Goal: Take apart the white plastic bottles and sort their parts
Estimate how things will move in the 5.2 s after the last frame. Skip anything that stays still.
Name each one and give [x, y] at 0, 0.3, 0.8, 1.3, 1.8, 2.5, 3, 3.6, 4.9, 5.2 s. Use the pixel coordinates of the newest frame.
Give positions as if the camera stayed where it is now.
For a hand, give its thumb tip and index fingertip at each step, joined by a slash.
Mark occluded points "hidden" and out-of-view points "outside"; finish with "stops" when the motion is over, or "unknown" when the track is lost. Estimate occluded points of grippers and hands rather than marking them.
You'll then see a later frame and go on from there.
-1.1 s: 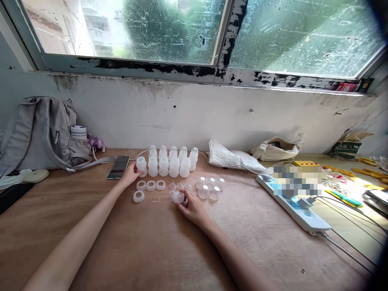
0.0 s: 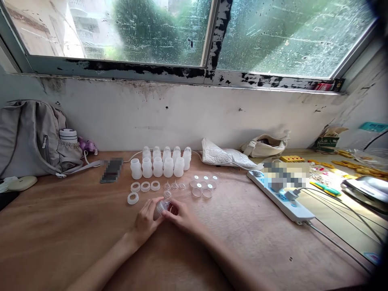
white screw ring: [162, 208] [159, 212] [160, 214] [160, 215] [160, 215] [157, 213] [147, 201] [145, 198] stops
clear silicone nipple: [165, 206] [162, 211] [163, 212] [164, 214] [164, 213] [163, 212] [177, 194] stops
white plastic bottle: [187, 161] [187, 161] [187, 161] [187, 161] [187, 161] [187, 161] [187, 161] [187, 161] [189, 163] [196, 164]
clear bottle cap: [188, 151] [188, 151] [188, 151] [188, 151] [188, 151] [188, 151] [188, 151] [188, 151] [197, 154] [211, 153]
white screw ring: [187, 155] [187, 155] [187, 155] [187, 155] [187, 155] [187, 155] [187, 155] [187, 155] [194, 158] [205, 157]
left hand: [165, 214]/[164, 200] [160, 217]/[161, 203] [158, 220]/[165, 205] [159, 221]/[167, 207] [158, 220]/[166, 206] [158, 217]/[162, 206] [150, 205]/[148, 196] [146, 200]/[142, 187] [148, 202]/[149, 191] [150, 205]/[152, 193]
right hand: [163, 213]/[164, 209] [164, 210]/[163, 206] [164, 214]/[164, 211] [166, 213]/[165, 212] [167, 214]/[163, 210] [167, 215]/[161, 208] [179, 198]/[177, 192] [178, 195]/[177, 190] [194, 153]/[196, 148] [208, 148]/[211, 149]

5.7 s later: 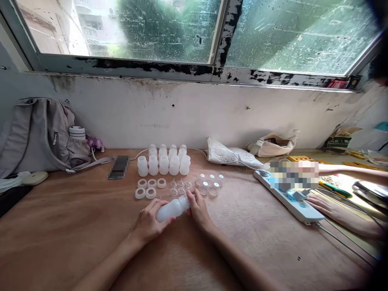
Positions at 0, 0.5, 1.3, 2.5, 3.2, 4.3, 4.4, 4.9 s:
white plastic bottle: [169, 211] [168, 217] [155, 198] [162, 204] [172, 220] [173, 229] [172, 227] [170, 224]
clear bottle cap: [187, 200] [188, 209] [217, 182] [226, 187] [221, 189] stops
white screw ring: [182, 204] [184, 211] [168, 190] [176, 199] [185, 211] [188, 212] [187, 210] [183, 207]
clear silicone nipple: hidden hidden [173, 187] [181, 198] [190, 207] [193, 207] [192, 205] [189, 202]
left hand: [173, 217]/[170, 205] [170, 224]/[168, 209] [158, 203]/[153, 190] [164, 211]/[161, 196] [174, 226]/[171, 215] [170, 212]/[182, 240] [169, 210]/[180, 238] [166, 208]/[178, 232]
right hand: [189, 192]/[188, 198] [187, 201]/[190, 211] [216, 179]/[215, 177] [224, 183]/[226, 180] [180, 205]/[187, 212] [188, 207]/[184, 202] [185, 205]/[182, 200] [183, 203]/[182, 205]

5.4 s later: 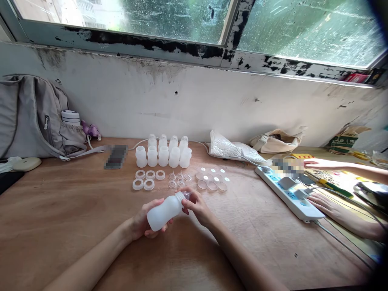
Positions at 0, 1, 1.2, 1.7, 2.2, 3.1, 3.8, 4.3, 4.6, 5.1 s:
white plastic bottle: [164, 213] [165, 211] [165, 211] [165, 211] [166, 212] [166, 213] [166, 212] [166, 211] [164, 204] [162, 192]
left hand: [163, 197]/[172, 224] [165, 199]/[173, 215] [164, 198]/[173, 212] [165, 198]/[174, 212] [164, 199]/[173, 217] [167, 200]/[175, 214] [166, 199]/[173, 217] [166, 199]/[174, 212] [163, 196]/[171, 205] [163, 196]/[166, 192]
right hand: [181, 200]/[177, 194] [186, 193]/[185, 192] [186, 194]/[184, 190] [188, 191]/[184, 189] [186, 195]/[183, 192] [185, 192]/[183, 191] [187, 196]/[183, 190] [188, 196]/[187, 192] [188, 192]/[188, 188] [178, 202]/[178, 200]

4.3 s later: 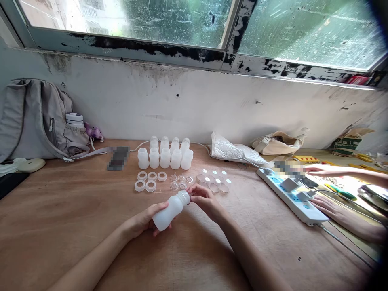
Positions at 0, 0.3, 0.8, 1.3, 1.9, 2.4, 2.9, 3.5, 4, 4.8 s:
white plastic bottle: [169, 213] [167, 206] [165, 194] [171, 200] [206, 153] [195, 153] stops
white screw ring: [184, 197] [185, 194] [181, 207] [187, 207] [180, 208] stops
clear silicone nipple: [190, 194] [190, 192] [184, 203] [182, 204] [180, 206] [180, 204] [181, 204] [181, 205] [182, 203] [182, 206]
left hand: [168, 200]/[176, 214] [165, 197]/[174, 206] [165, 198]/[168, 194] [173, 213]/[168, 196] [173, 220]/[182, 206] [174, 220]/[184, 204] [175, 220]/[185, 204] [176, 222]/[185, 208] [174, 219]/[181, 214] [173, 219]/[183, 214]
right hand: [190, 198]/[190, 193] [190, 193]/[190, 189] [181, 204]/[180, 202] [173, 209]/[175, 197] [204, 155]/[210, 147] [195, 155]/[195, 148] [194, 157]/[195, 149] [179, 202]/[181, 204] [179, 205]/[181, 203] [183, 206]/[179, 206]

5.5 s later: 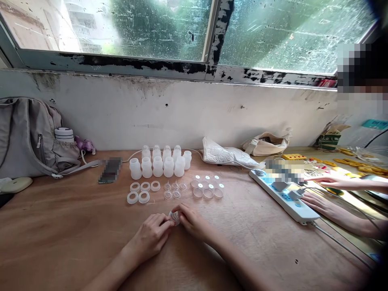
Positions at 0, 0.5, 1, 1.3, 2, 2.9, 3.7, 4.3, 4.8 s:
white screw ring: [173, 218] [162, 202] [155, 197] stops
clear silicone nipple: [176, 217] [185, 197] [185, 193] stops
white plastic bottle: [177, 154] [177, 154] [177, 154] [177, 154] [177, 154] [178, 150] [156, 203] [167, 222] [167, 227]
clear bottle cap: [178, 149] [178, 149] [178, 149] [178, 149] [178, 149] [183, 139] [178, 195] [188, 210] [189, 213]
left hand: [167, 230]/[176, 226] [157, 214]/[163, 204] [154, 210]/[156, 196] [155, 212]/[157, 198] [155, 212]/[156, 198] [157, 215]/[161, 203] [156, 209]/[151, 199] [170, 230]/[170, 222] [165, 225]/[169, 235]
right hand: [180, 214]/[173, 214] [187, 195]/[185, 195] [188, 196]/[186, 188] [188, 195]/[186, 189] [189, 191]/[188, 184] [181, 142]/[181, 136] [178, 193]/[178, 193] [186, 197]/[189, 211] [191, 200]/[189, 214]

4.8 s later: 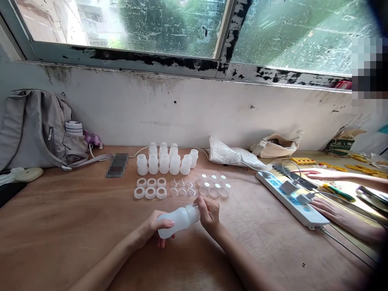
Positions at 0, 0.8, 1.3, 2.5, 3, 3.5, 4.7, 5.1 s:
white plastic bottle: [174, 222] [178, 222] [177, 220] [170, 226] [166, 237] [162, 249] [161, 230] [165, 238]
clear bottle cap: [197, 210] [200, 209] [198, 208] [184, 218] [187, 220] [189, 225] [206, 195] [209, 200]
left hand: [174, 221]/[176, 230] [180, 225]/[179, 227] [174, 230]/[177, 212] [176, 232]/[178, 220] [180, 232]/[176, 234] [177, 227]/[182, 243] [168, 205]/[175, 214] [173, 216]/[179, 212]
right hand: [200, 198]/[196, 211] [204, 196]/[199, 208] [200, 194]/[199, 209] [183, 204]/[185, 220] [188, 211]/[188, 222] [190, 217]/[183, 226] [196, 192]/[196, 192] [174, 214]/[175, 215]

